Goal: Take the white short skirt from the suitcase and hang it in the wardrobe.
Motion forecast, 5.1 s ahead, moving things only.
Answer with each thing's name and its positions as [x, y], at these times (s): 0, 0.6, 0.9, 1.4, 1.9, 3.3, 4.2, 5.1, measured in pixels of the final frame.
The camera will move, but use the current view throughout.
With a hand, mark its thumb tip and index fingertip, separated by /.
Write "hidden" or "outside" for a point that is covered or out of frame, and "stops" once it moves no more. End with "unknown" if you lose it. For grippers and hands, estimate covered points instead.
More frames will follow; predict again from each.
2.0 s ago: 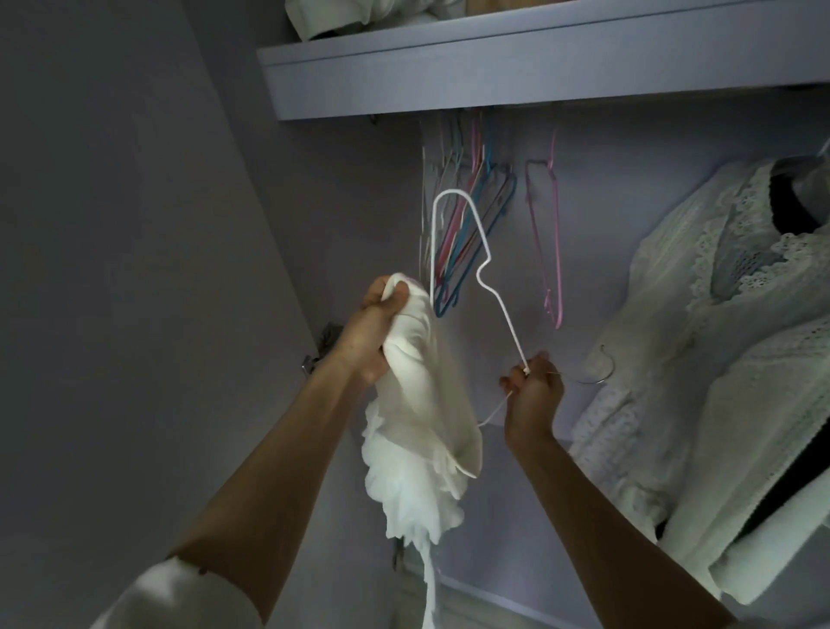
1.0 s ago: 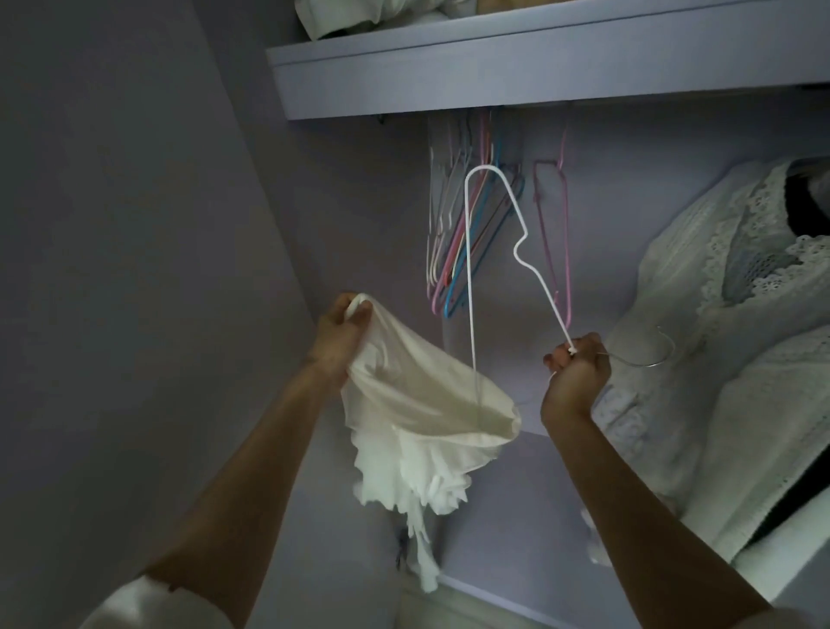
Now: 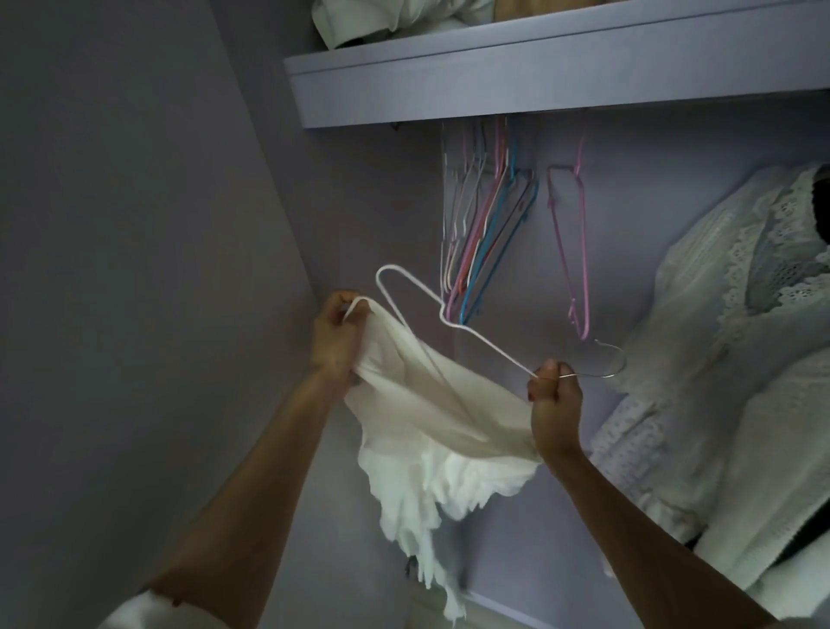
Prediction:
white ruffled short skirt: [432, 428] [422, 419] [433, 416] [504, 428] [526, 451] [717, 441] [774, 300] outside
white wire hanger: [490, 383] [474, 359] [482, 382] [551, 384] [568, 378] [730, 315] outside outside
left hand: [361, 302]/[366, 307] [398, 299]/[430, 315] [352, 298]/[368, 307] [371, 304]/[374, 302] [487, 380]/[482, 343] [641, 297]/[647, 273] [700, 166]/[779, 46] [562, 403]/[561, 329]
right hand: [545, 361]/[543, 384] [518, 384]/[525, 389] [546, 367]/[540, 386] [568, 421]/[556, 409] [551, 342]/[572, 365] [785, 352]/[785, 364] outside [669, 425]/[650, 385]

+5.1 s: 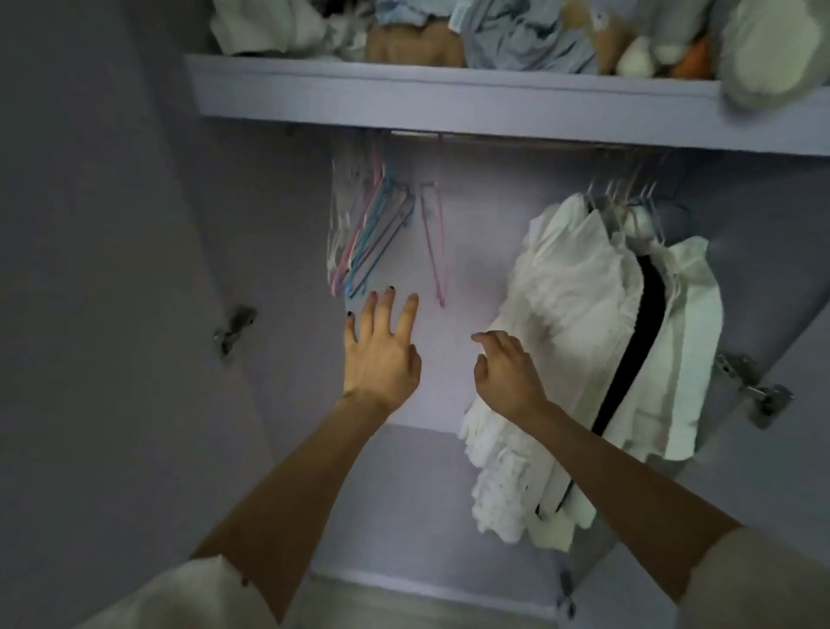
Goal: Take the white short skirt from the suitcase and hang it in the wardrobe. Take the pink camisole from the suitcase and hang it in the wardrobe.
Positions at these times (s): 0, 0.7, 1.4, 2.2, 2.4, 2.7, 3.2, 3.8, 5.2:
pink camisole: hidden outside outside outside outside outside outside outside [404, 460]
left hand: [410, 341]/[408, 287] outside outside outside outside outside outside outside [396, 423]/[400, 440]
right hand: [483, 357]/[474, 334] outside outside outside outside outside outside outside [431, 373]/[424, 379]

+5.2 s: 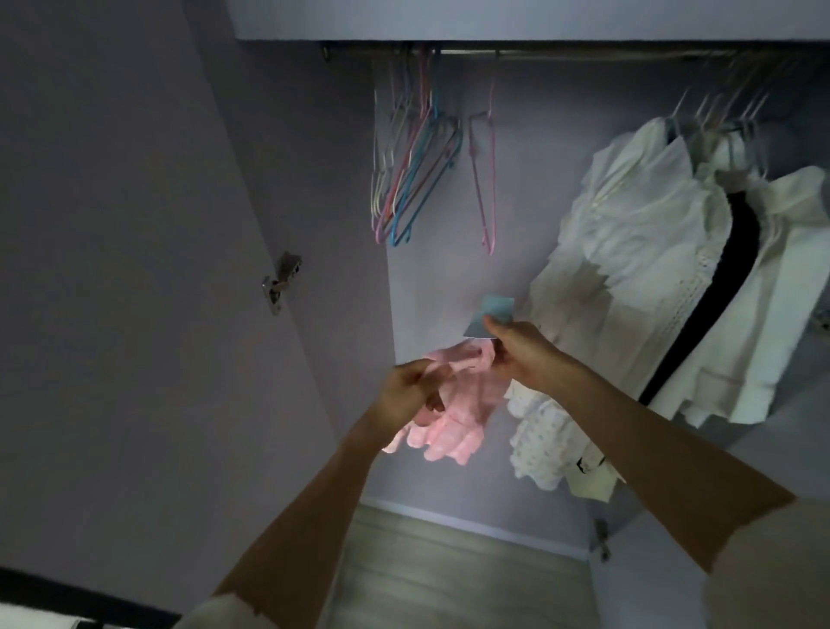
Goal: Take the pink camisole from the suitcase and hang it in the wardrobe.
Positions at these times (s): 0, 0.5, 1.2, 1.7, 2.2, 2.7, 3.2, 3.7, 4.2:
pink camisole: [454, 405] [443, 483] [422, 393] [393, 374] [367, 352] [394, 345] [403, 381] [408, 385] [398, 358]
pink hanger: [484, 175] [484, 175] [484, 175] [484, 175] [484, 167] [490, 144] [512, 320] [510, 337] [505, 331]
left hand: [446, 369]/[451, 385] [403, 334]/[410, 345] [369, 283]/[367, 268] [408, 256]/[414, 236] [380, 237]/[392, 233] [388, 236]/[388, 238] [420, 278]/[416, 286] [402, 287]/[410, 288] [403, 267]/[411, 268]
right hand: [483, 320]/[475, 326] [490, 379]/[486, 384] [499, 292]/[495, 288] [418, 214]/[408, 204] [478, 205]/[496, 197] [494, 189]/[489, 190] [515, 263]/[515, 285] [568, 308]/[561, 332] [560, 304]/[551, 329]

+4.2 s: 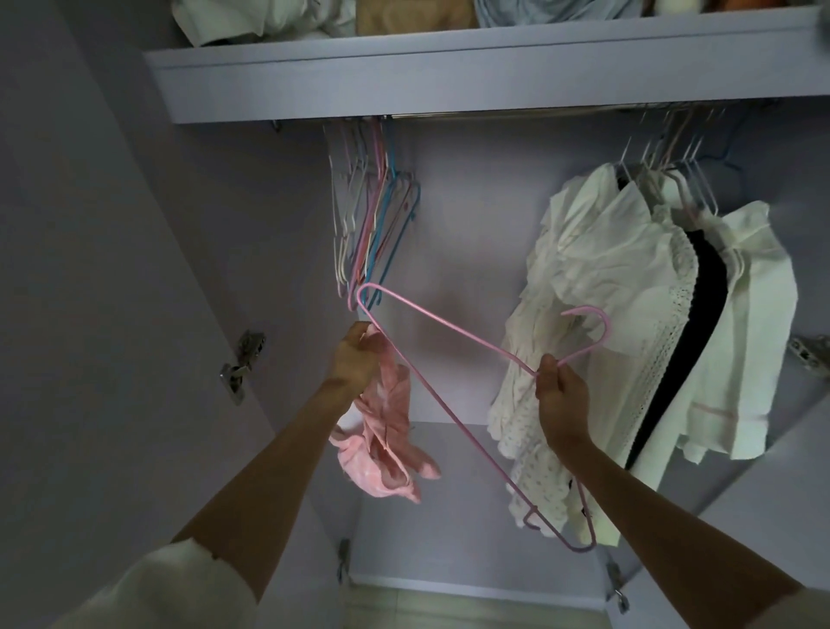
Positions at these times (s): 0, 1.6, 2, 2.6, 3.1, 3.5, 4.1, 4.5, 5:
pink camisole: [381, 434] [409, 451] [439, 510] [483, 503] [511, 502] [547, 419] [560, 343] [578, 338] [591, 347]
pink hanger: [493, 396] hidden [483, 411] [467, 384] [491, 398] [558, 299] [610, 219] [639, 232] [670, 235]
left hand: [376, 336]/[385, 336] [386, 439]/[391, 444] [384, 399]/[384, 387] [434, 346]/[436, 357] [447, 372]/[441, 340] [474, 270]/[473, 227] [543, 167]/[579, 67] [539, 168]/[576, 69] [519, 289]/[530, 215]

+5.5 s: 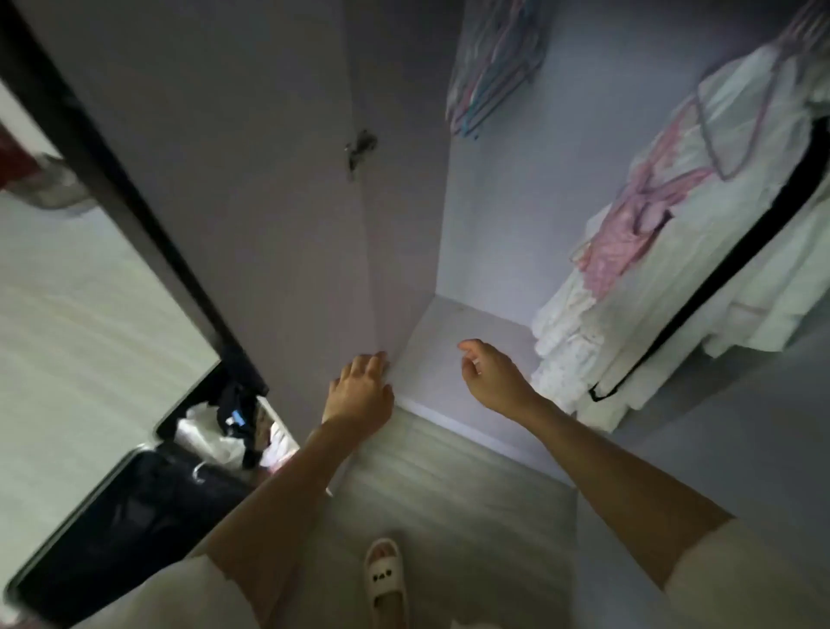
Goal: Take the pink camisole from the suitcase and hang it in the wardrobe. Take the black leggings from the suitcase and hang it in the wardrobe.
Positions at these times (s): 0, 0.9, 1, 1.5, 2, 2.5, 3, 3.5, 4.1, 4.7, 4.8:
black leggings: [110, 558] [110, 558] [110, 558] [110, 558] [126, 574] [8, 556] outside [189, 594] [432, 347] [491, 256] [494, 256]
left hand: [387, 381]/[381, 345] [20, 606]/[29, 588] [24, 604]/[31, 589] [134, 598]/[115, 594] [169, 601]/[166, 596] [115, 571]/[118, 567] [78, 539]/[102, 537] [259, 490]/[270, 494] [367, 277]/[394, 296] outside/[551, 30] outside/[530, 2]
right hand: [465, 360]/[459, 345] [133, 515]/[135, 524] [134, 518]/[138, 520] [181, 519]/[166, 502] [203, 519]/[188, 505] [172, 530]/[173, 518] [107, 526]/[104, 528] [269, 526]/[270, 492] [543, 294]/[529, 281] [521, 232]/[527, 205] [514, 214]/[507, 202]

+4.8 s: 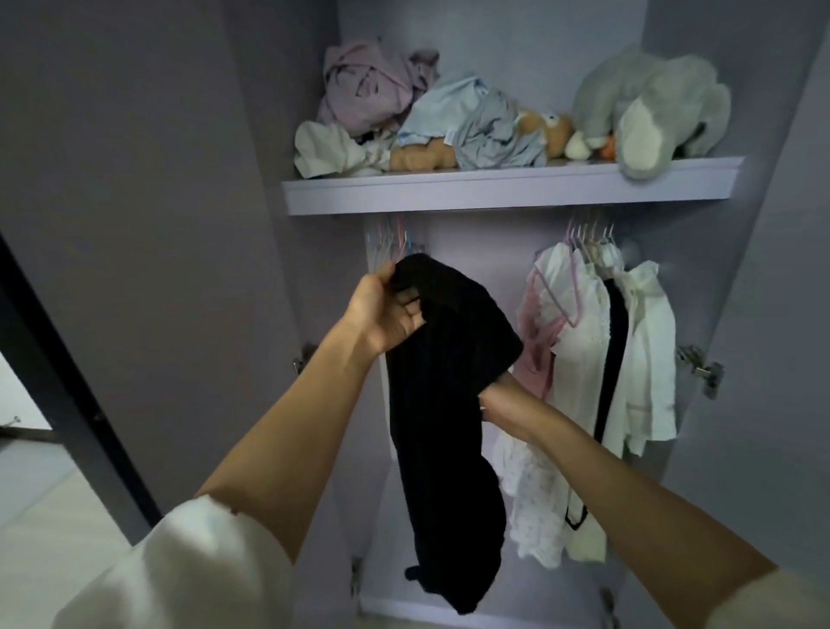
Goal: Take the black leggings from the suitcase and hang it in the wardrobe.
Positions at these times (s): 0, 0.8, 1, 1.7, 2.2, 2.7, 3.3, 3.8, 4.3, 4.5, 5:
black leggings: [447, 415] [480, 485] [445, 466] [475, 514] [489, 490] [441, 473] [432, 514] [466, 534] [424, 496] [413, 480] [393, 424]
left hand: [399, 263]/[427, 272] [421, 371]/[438, 375] [406, 371]/[431, 370] [449, 416]/[435, 378] [452, 370]/[468, 354] [422, 385]/[427, 373] [440, 419]/[439, 414] [384, 514]/[371, 499] [357, 403]/[348, 387] [338, 383]/[340, 375] [334, 315]/[335, 313]
right hand: [453, 386]/[446, 379] [490, 390]/[477, 395] [496, 423]/[481, 417] [468, 383]/[459, 370] [491, 400]/[472, 408] [510, 396]/[508, 400] [451, 383]/[448, 384] [539, 352]/[527, 348] [521, 428]/[513, 429] [526, 422]/[517, 415] [455, 340]/[449, 340]

